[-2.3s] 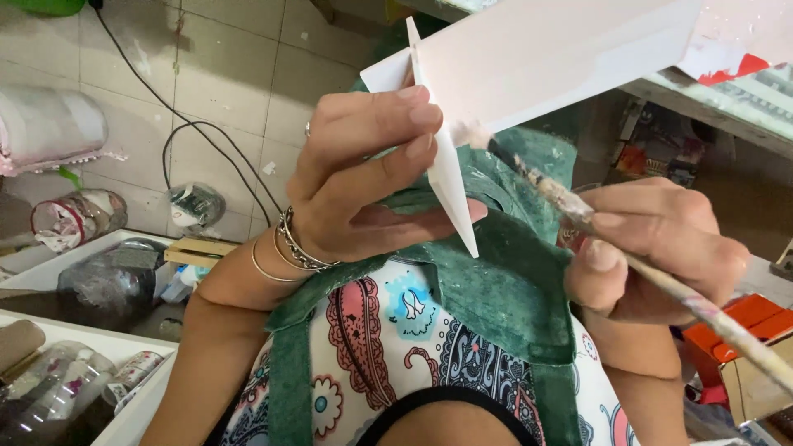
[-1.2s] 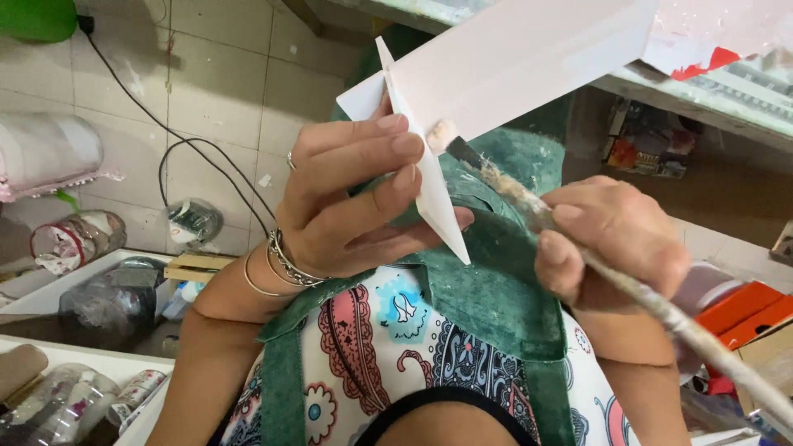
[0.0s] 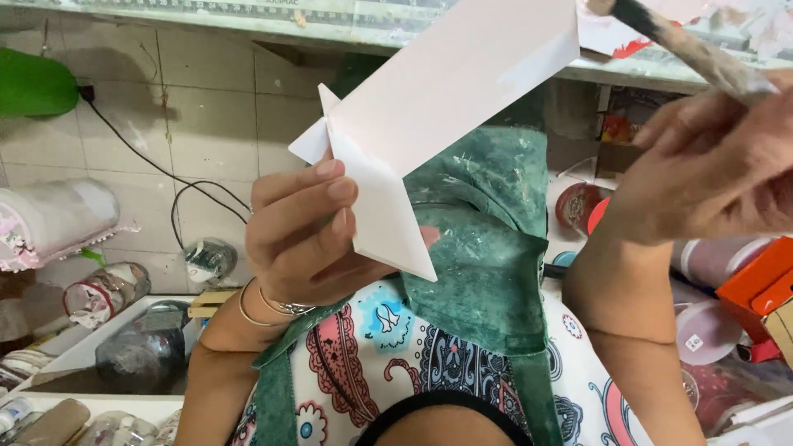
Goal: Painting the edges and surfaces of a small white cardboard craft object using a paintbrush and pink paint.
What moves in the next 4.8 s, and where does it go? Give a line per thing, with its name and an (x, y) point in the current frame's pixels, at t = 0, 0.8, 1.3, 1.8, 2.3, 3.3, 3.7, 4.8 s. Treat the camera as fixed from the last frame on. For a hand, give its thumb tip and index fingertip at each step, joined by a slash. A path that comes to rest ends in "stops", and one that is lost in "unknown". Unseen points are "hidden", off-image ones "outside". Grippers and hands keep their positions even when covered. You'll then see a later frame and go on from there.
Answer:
white cardboard craft piece: (415, 114) (412, 111) (408, 105) (398, 95) (396, 100) (386, 107) (390, 108) (407, 105)
paint-stained paintbrush: (743, 84) outside outside (691, 197) (628, 219) (659, 219) (566, 258) (626, 253)
left hand: (432, 233)/(346, 220) (429, 232)/(329, 206) (423, 229)/(334, 194) (424, 221)/(339, 198) (425, 227)/(330, 213) (418, 222)/(331, 201) (414, 230)/(334, 210) (425, 233)/(324, 220)
right hand: (771, 127)/(702, 155) outside/(779, 80) outside (666, 157)/(678, 157) (556, 189)/(556, 198) (683, 218)/(636, 212) (492, 224)/(539, 227) (564, 200)/(609, 222)

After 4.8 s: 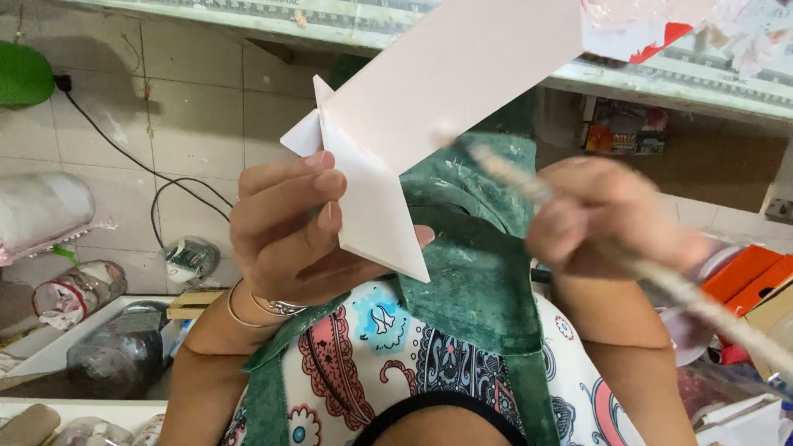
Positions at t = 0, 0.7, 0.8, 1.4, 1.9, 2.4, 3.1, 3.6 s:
white cardboard craft piece: (413, 105) (427, 119) (429, 116) (441, 121) (437, 121) (431, 120) (438, 123) (443, 122)
paint-stained paintbrush: (619, 254) (681, 211) (748, 169) (731, 162) (689, 180) (696, 219) (615, 271) (603, 282)
left hand: (425, 233)/(330, 219) (433, 245)/(353, 226) (435, 243)/(357, 223) (439, 244)/(379, 232) (437, 242)/(365, 222) (433, 246)/(341, 220) (443, 245)/(354, 233) (446, 245)/(361, 232)
right hand: (560, 202)/(604, 224) (691, 186)/(664, 179) (752, 146)/(708, 152) (737, 138)/(718, 159) (653, 212)/(662, 155) (676, 171)/(647, 175) (558, 231)/(549, 233) (566, 246)/(562, 247)

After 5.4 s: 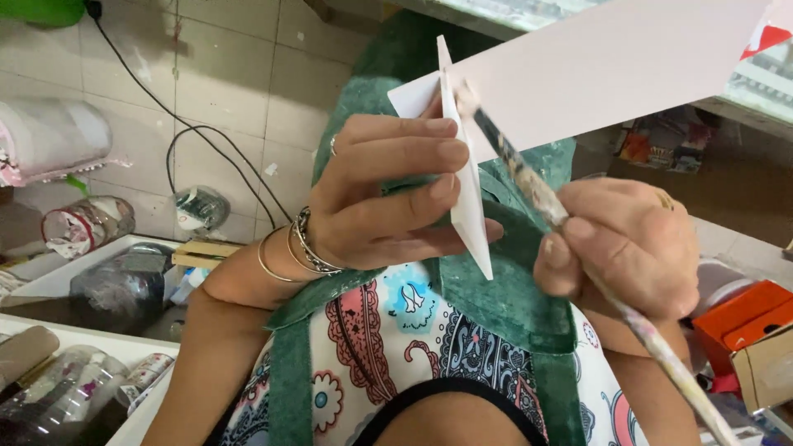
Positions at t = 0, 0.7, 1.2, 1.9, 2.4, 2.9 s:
paint-stained paintbrush: (595, 273) (788, 218) (674, 280) (783, 265) (665, 290) (653, 276)
left hand: (499, 231)/(451, 187) (494, 230)/(449, 197) (503, 230)/(450, 200) (503, 231)/(451, 195) (504, 237)/(460, 198) (502, 239)/(468, 200)
right hand: (559, 229)/(565, 229) (779, 222)/(769, 211) (662, 248)/(666, 274) outside (660, 258)/(646, 273) (627, 229)/(606, 244)

